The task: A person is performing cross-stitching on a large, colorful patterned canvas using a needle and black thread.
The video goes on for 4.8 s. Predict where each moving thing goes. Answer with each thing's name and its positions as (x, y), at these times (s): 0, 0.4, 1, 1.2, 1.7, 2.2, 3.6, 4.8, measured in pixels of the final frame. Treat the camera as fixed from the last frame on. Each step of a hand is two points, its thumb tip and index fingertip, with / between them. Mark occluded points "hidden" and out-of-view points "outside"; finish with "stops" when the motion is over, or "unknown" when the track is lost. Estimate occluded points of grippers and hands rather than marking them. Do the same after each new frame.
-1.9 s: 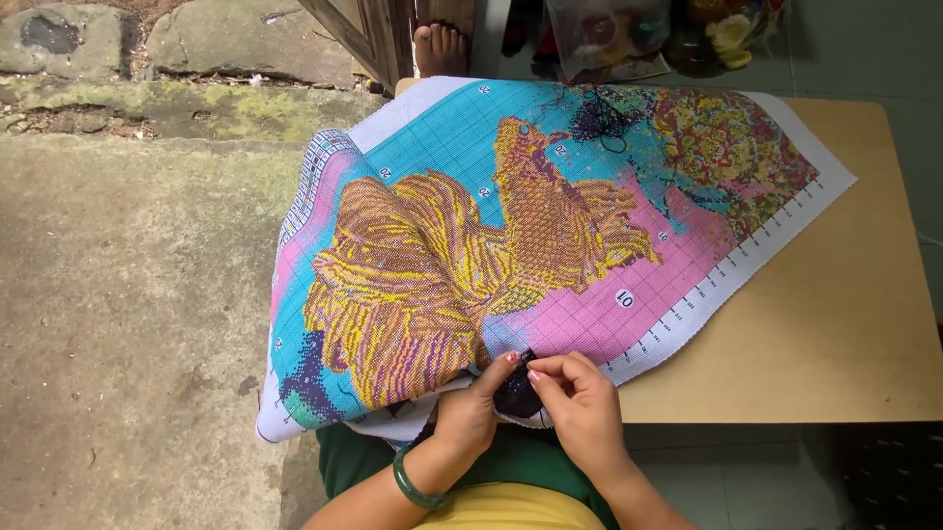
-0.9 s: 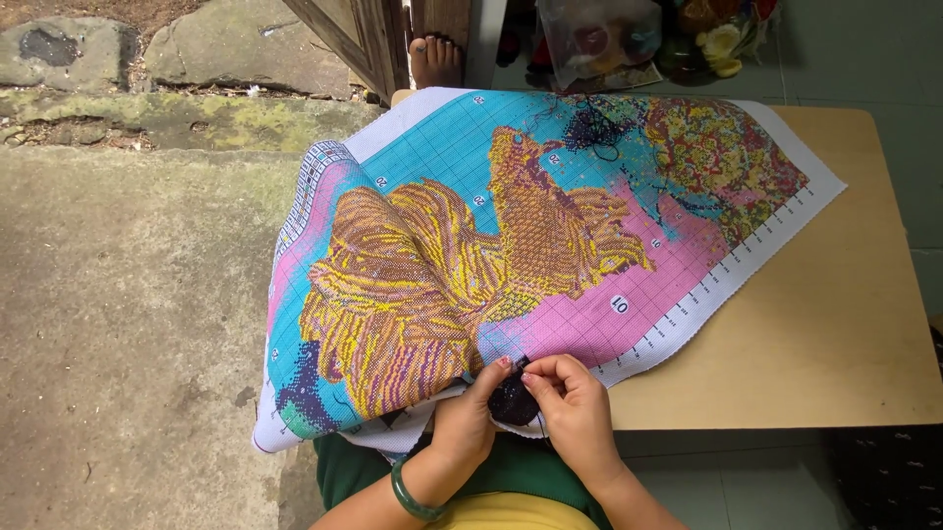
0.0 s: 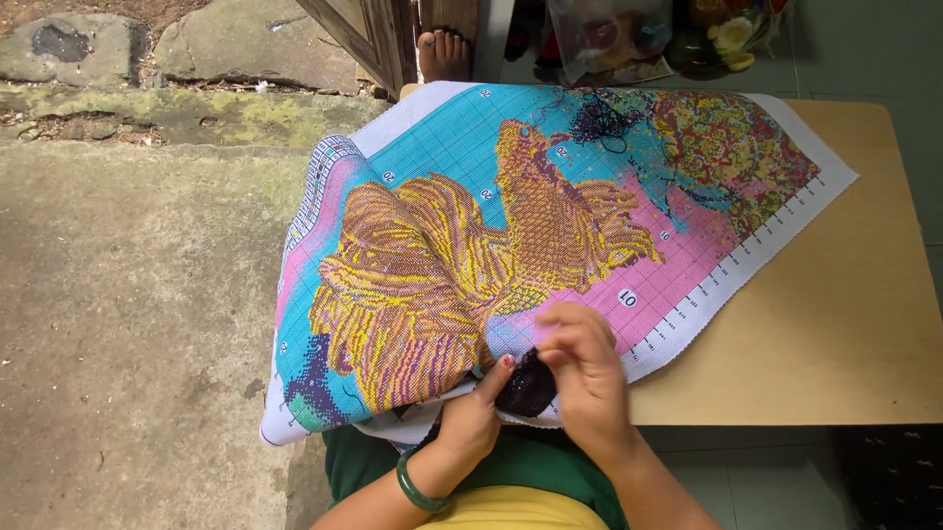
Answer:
needle with black thread: (538, 347) (645, 398) (529, 363) (529, 363) (529, 362) (521, 364) (534, 372) (528, 360)
right hand: (546, 344)/(543, 352) (666, 413)/(669, 412) (532, 372)/(531, 368) (533, 372)/(530, 369) (534, 370)/(531, 370) (530, 366)/(531, 369) (543, 380)/(536, 366) (532, 367)/(534, 370)

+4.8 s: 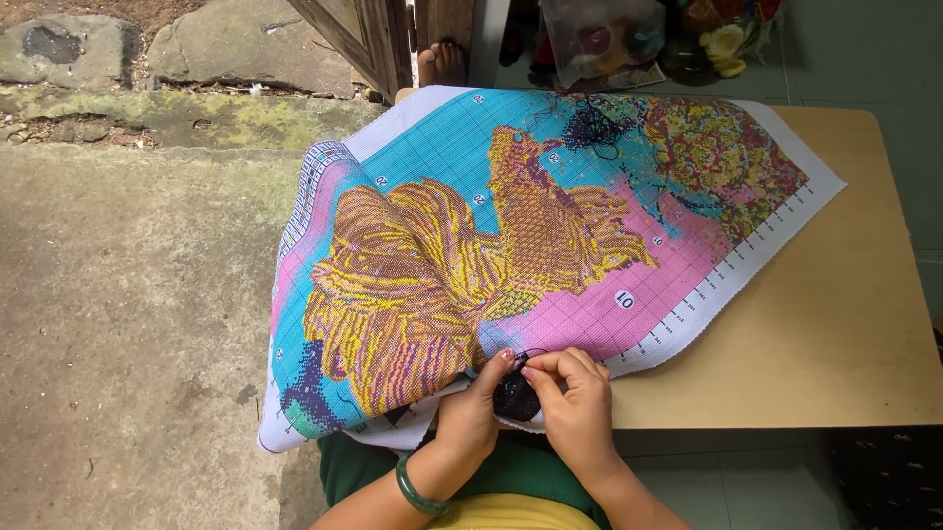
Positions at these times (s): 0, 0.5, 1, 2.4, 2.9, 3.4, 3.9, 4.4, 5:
needle with black thread: (523, 364) (519, 363) (542, 358) (530, 360) (525, 362) (509, 359) (658, 361) (528, 359) (526, 357)
left hand: (508, 354)/(493, 334) (508, 355)/(495, 337) (511, 366)/(493, 338) (512, 360)/(498, 334) (509, 357)/(497, 338) (503, 362)/(492, 335) (506, 389)/(509, 359) (504, 356)/(491, 332) (506, 358)/(490, 332)
right hand: (527, 370)/(530, 374) (525, 367)/(529, 371) (568, 366)/(554, 363) (539, 369)/(534, 367) (535, 366)/(533, 371) (518, 358)/(516, 333) (694, 350)/(697, 366) (536, 368)/(532, 363) (534, 366)/(530, 363)

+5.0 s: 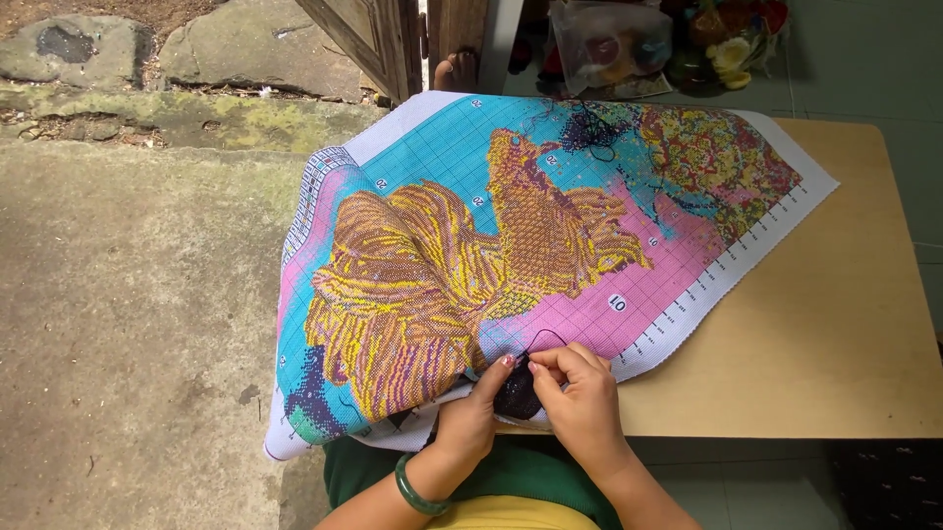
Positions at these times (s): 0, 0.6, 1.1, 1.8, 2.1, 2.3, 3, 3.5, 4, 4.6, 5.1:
needle with black thread: (528, 359) (521, 363) (515, 348) (563, 356) (531, 360) (529, 359) (528, 356) (527, 357) (526, 356) (521, 359) (519, 362)
right hand: (536, 368)/(532, 365) (531, 364)/(532, 373) (520, 356)/(516, 344) (574, 358)/(565, 357) (539, 369)/(535, 362) (537, 368)/(531, 359) (537, 363)/(530, 358) (537, 364)/(529, 359) (535, 362)/(527, 359) (529, 362)/(531, 367) (529, 362)/(528, 369)

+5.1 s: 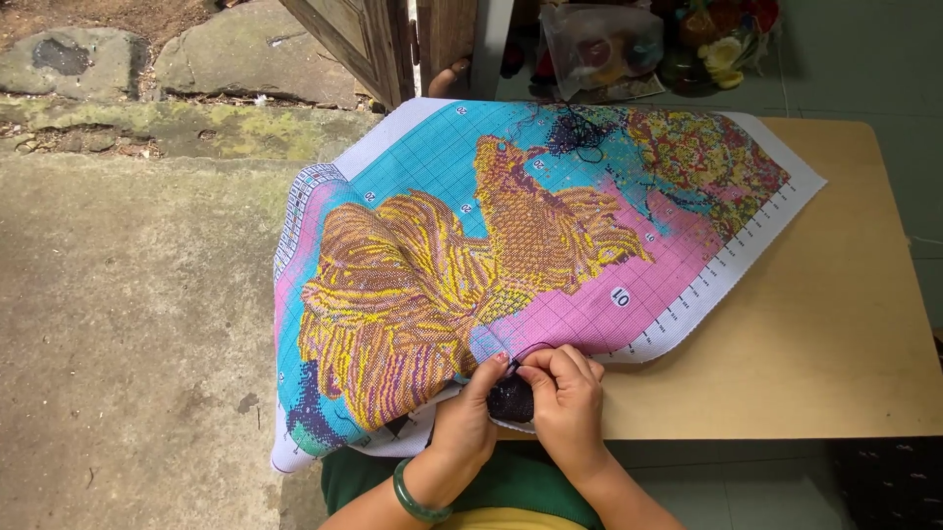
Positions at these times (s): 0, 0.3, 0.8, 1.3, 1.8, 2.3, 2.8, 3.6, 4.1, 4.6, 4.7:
needle with black thread: (516, 367) (520, 359) (525, 361) (570, 351) (522, 365) (523, 365) (520, 363) (519, 361) (620, 366) (533, 355) (526, 359)
left hand: (503, 359)/(493, 341) (509, 366)/(500, 338) (513, 372)/(515, 354) (510, 367)/(496, 339) (512, 364)/(497, 339) (513, 368)/(500, 343) (508, 364)/(488, 332) (511, 368)/(502, 339) (505, 364)/(495, 346) (509, 361)/(506, 338) (510, 362)/(506, 341)
right hand: (525, 366)/(525, 373) (524, 359)/(552, 359) (535, 350)/(536, 356) (583, 352)/(576, 343) (528, 372)/(525, 369) (529, 372)/(526, 372) (525, 368)/(524, 372) (525, 362)/(545, 340) (645, 364)/(652, 369) (541, 361)/(537, 352) (535, 367)/(529, 360)

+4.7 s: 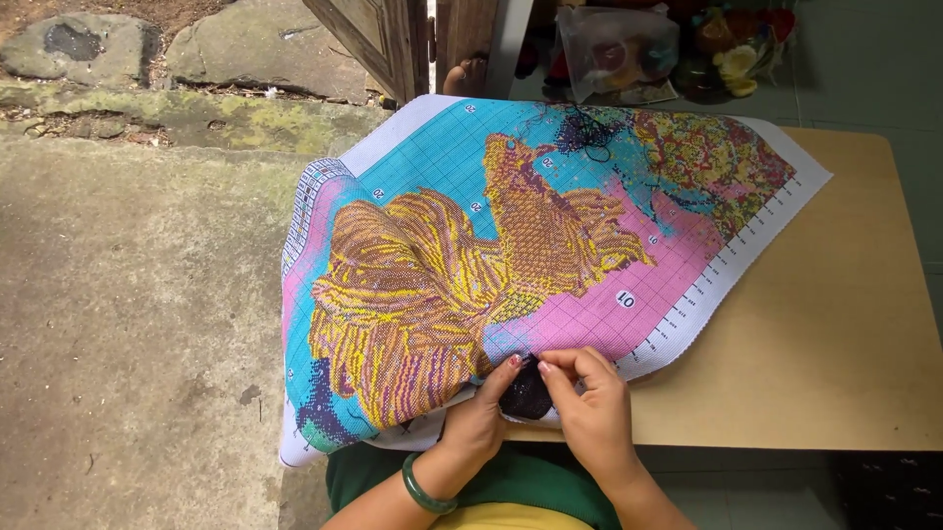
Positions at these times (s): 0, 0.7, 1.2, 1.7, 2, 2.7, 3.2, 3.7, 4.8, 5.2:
needle with black thread: (536, 359) (535, 363) (534, 360) (532, 362) (529, 364) (519, 355) (590, 356) (530, 366) (526, 362) (523, 359)
left hand: (519, 362)/(516, 340) (519, 361)/(505, 332) (513, 354)/(504, 325) (514, 356)/(504, 332) (513, 359)/(505, 341) (509, 358)/(498, 326) (511, 358)/(499, 332) (513, 356)/(505, 336) stops
right hand: (545, 367)/(540, 360) (542, 371)/(536, 367) (541, 363)/(541, 367) (539, 365)/(539, 370) (536, 365)/(536, 371) (529, 355)/(536, 331) (628, 342)/(625, 347) (541, 371)/(530, 363) (533, 365)/(534, 369) (531, 362)/(546, 351)

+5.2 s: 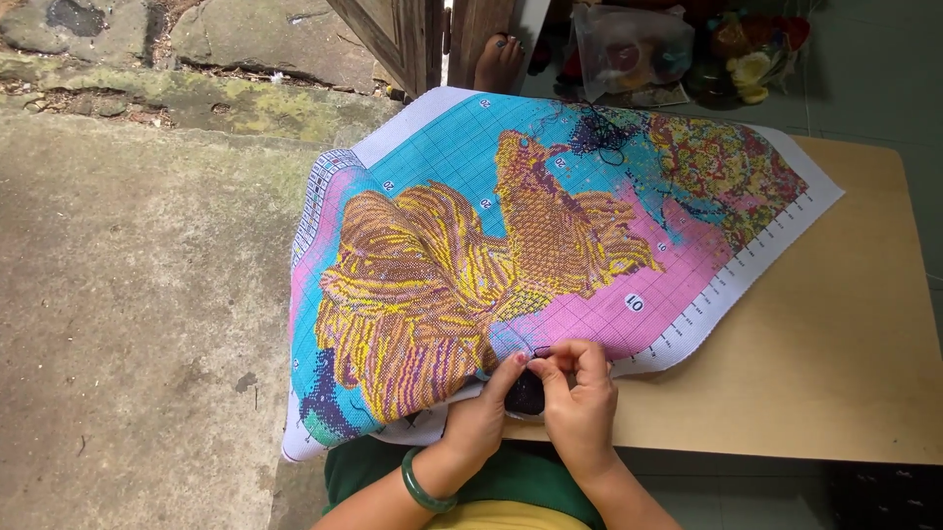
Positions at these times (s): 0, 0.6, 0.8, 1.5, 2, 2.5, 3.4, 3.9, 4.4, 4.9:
needle with black thread: (529, 359) (634, 367) (575, 359) (535, 362) (534, 361) (528, 363) (559, 352) (533, 362) stops
right hand: (537, 362)/(553, 352) (660, 359)/(660, 376) (585, 364)/(578, 356) (542, 368)/(537, 365) (538, 365)/(540, 367) (535, 363)/(538, 368) (571, 355)/(562, 353) (538, 369)/(535, 366) stops

